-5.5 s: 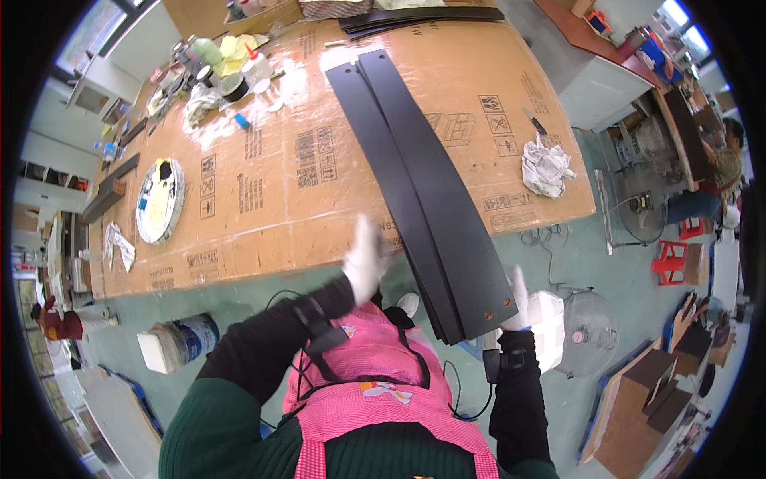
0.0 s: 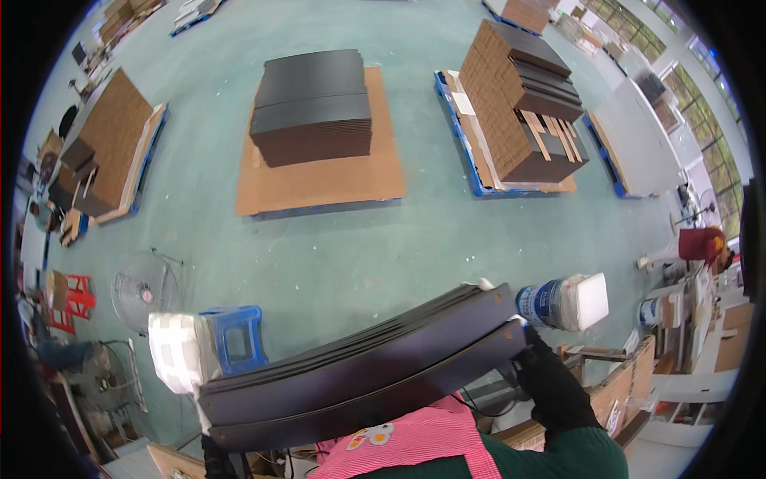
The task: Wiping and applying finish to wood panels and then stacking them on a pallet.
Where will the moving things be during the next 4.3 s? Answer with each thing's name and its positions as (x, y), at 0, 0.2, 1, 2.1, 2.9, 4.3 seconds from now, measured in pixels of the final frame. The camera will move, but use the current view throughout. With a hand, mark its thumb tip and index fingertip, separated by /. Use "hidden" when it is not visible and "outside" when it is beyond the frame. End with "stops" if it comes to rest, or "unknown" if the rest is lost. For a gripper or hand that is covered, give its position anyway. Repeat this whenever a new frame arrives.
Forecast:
stack of long black wood panels: (365, 374) (439, 330) (535, 218) (576, 152) (555, 136) (553, 136)
right hand: (481, 281)/(460, 286) (574, 279)/(555, 266) (616, 255)/(604, 253) (616, 159)/(607, 159) (582, 136)/(576, 139) (586, 146)/(581, 148)

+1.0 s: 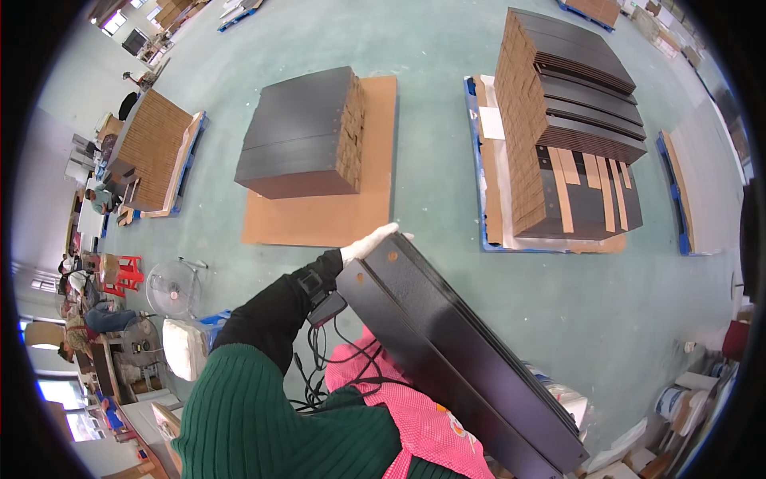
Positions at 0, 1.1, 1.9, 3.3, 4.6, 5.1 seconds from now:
stack of long black wood panels: (461, 353) (613, 223) (597, 181) (594, 180) (591, 174) (591, 174)
left hand: (398, 224)/(415, 240) (509, 150)/(517, 165) (494, 148)/(499, 155) (499, 170)/(494, 175) (508, 93)/(505, 101) (486, 108)/(480, 127)
right hand: (592, 412)/(582, 399) (678, 229)/(666, 227) (643, 176)/(634, 181) (645, 195)/(638, 197) (642, 132)/(639, 134) (663, 174)/(654, 178)

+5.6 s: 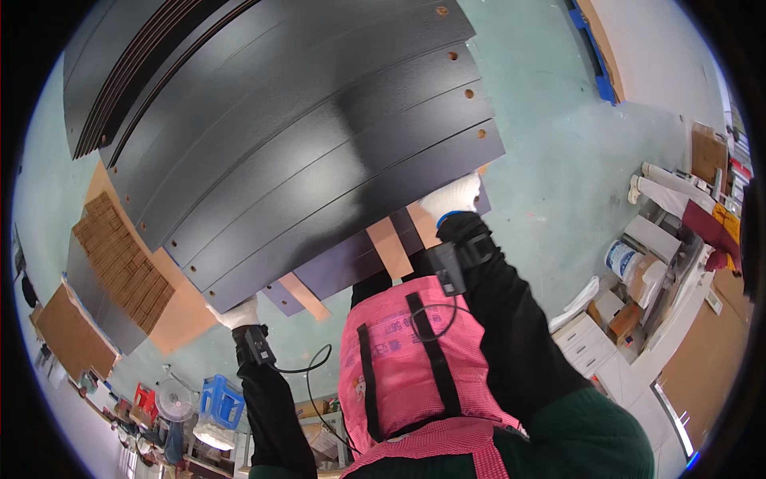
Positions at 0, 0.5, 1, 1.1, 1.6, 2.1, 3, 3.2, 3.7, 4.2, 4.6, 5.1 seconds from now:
stack of long black wood panels: (335, 201) (339, 200) (327, 210) (327, 210) (332, 215) (386, 189) (494, 168) (494, 168) (377, 168) (363, 169) (348, 183) (349, 178)
left hand: (214, 281)/(219, 267) (254, 273)/(238, 271) (217, 289)/(228, 273) (213, 283)/(224, 263) (204, 285)/(221, 256) (202, 264)/(213, 247) (159, 303)/(175, 283) (178, 289)/(186, 266) (182, 281)/(200, 273) (187, 278)/(206, 268) (181, 277)/(197, 272) (176, 273)/(190, 262)
right hand: (424, 161)/(434, 148) (432, 164)/(438, 146) (471, 151)/(442, 146) (465, 151)/(444, 142) (469, 138)/(439, 136) (471, 144)/(433, 130) (487, 133)/(470, 138) (490, 108)/(467, 114) (479, 89)/(467, 93) (485, 94)/(473, 96) (486, 76)/(479, 83) (481, 62)/(472, 72)

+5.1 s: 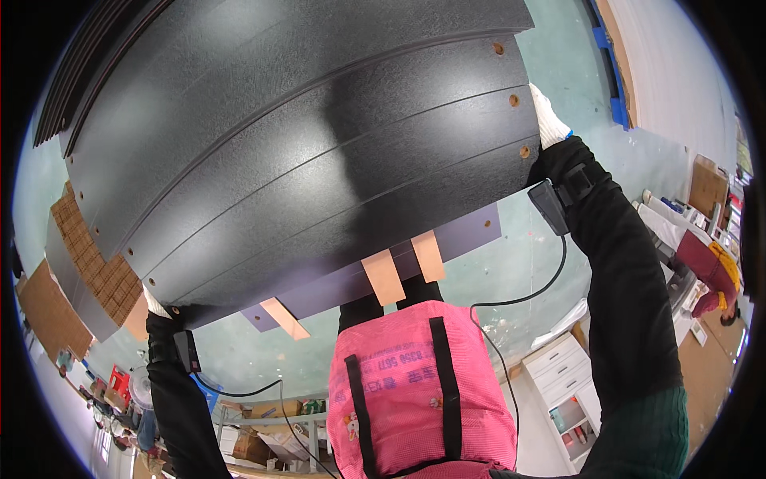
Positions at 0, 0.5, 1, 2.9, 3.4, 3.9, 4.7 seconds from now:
stack of long black wood panels: (341, 192) (328, 199) (354, 204) (368, 167) (323, 172) (276, 187) (348, 164)
left hand: (142, 272)/(157, 260) (137, 271)/(156, 263) (119, 245)/(134, 240) (211, 316)/(243, 278) (190, 276)/(204, 256) (320, 237)/(290, 233) (362, 245)/(344, 228)
right hand: (512, 70)/(497, 81) (513, 75)/(501, 77) (513, 32)/(500, 50) (437, 191)/(425, 180) (434, 181)/(402, 162) (481, 181)/(431, 183) (481, 151)/(445, 147)

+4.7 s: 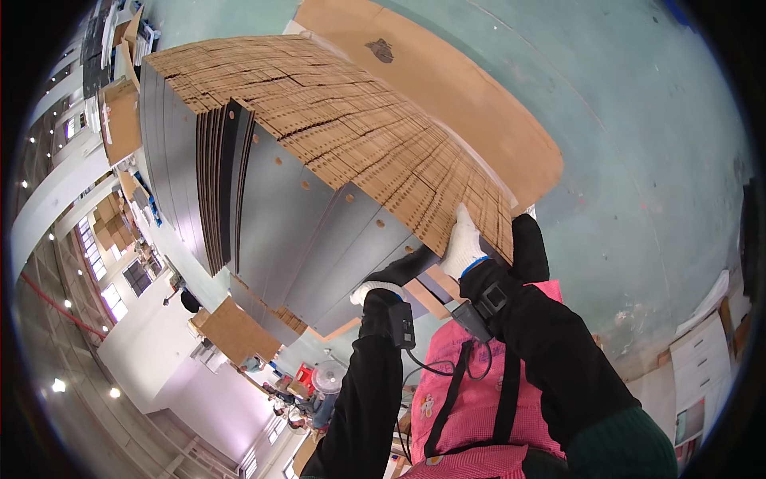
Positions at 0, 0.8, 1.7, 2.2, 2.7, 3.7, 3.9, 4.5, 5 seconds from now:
stack of long black wood panels: (349, 266) (359, 261) (346, 296) stops
left hand: (400, 288)/(394, 276) (397, 291)/(392, 283) (413, 274)/(400, 272) (381, 298)/(402, 283) (320, 361)/(326, 347) (238, 253)/(245, 248) (237, 257)/(241, 249) stops
right hand: (460, 203)/(438, 206) (447, 210)/(440, 212) (489, 208)/(472, 223) (488, 232)/(482, 235) (347, 305)/(354, 296) (304, 8)/(313, 5) (307, 40)/(300, 35) (263, 70)/(291, 46) (258, 64)/(294, 43)

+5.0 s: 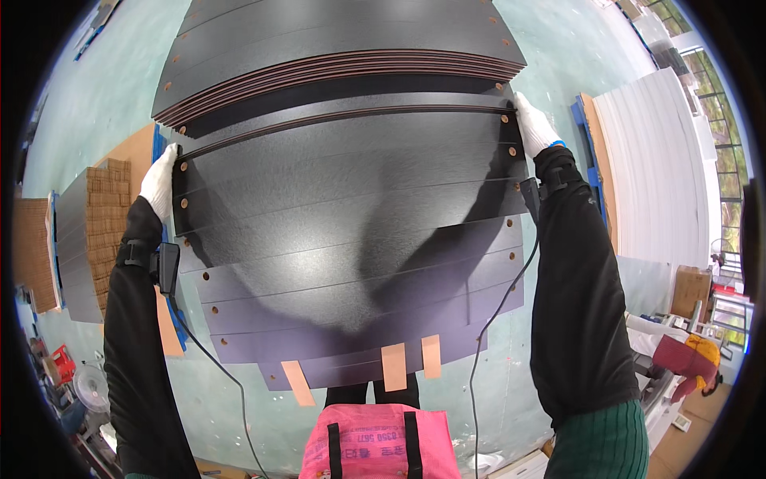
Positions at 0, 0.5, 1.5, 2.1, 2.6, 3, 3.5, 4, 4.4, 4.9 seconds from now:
long black wood panel: (357, 220) (357, 220) (357, 220) (357, 220) (357, 220) (357, 220) (357, 220) (350, 225) (339, 227) (337, 101)
left hand: (167, 143)/(176, 148) (167, 196)/(182, 209) (284, 447)/(301, 452) (306, 478)/(309, 474) outside (213, 472)/(227, 465) (152, 302)/(168, 290) (171, 229)/(183, 234) (146, 243)/(162, 247) (139, 132)/(160, 140)
right hand: (518, 93)/(509, 105) (514, 143)/(507, 152) (451, 406)/(454, 403) (405, 354)/(413, 344) outside (336, 423)/(346, 413) (546, 194)/(536, 200) (512, 188)/(507, 197) (523, 199)/(515, 205) (513, 93)/(507, 113)

